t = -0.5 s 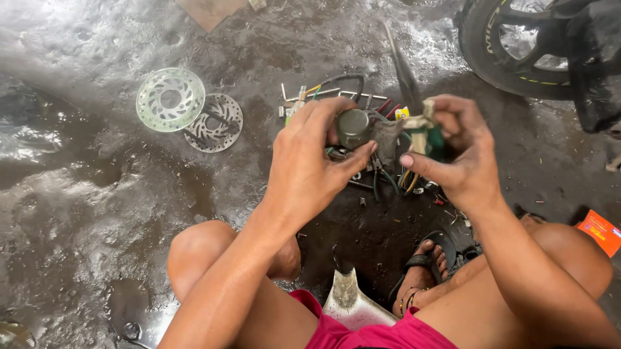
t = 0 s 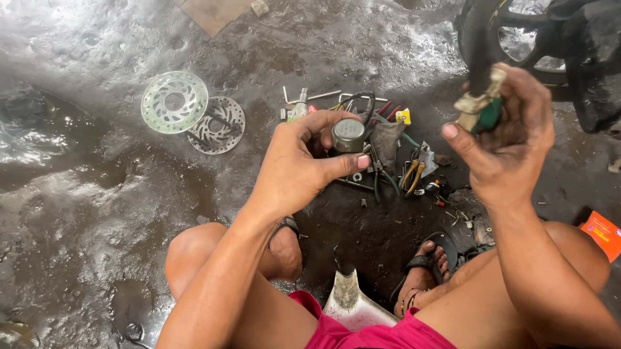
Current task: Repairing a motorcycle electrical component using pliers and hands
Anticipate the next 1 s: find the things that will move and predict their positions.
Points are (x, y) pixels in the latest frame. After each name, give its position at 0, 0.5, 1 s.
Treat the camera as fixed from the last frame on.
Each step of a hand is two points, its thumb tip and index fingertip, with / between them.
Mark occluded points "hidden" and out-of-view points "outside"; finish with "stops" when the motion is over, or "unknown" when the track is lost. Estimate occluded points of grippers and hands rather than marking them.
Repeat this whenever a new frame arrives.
green-handled knife-like blade tool: (479, 98) (488, 114) (454, 134)
left hand: (367, 162)/(362, 123) (332, 146)/(348, 106) (359, 149)/(353, 112)
right hand: (445, 126)/(505, 73) (450, 129)/(513, 93) (449, 130)/(466, 104)

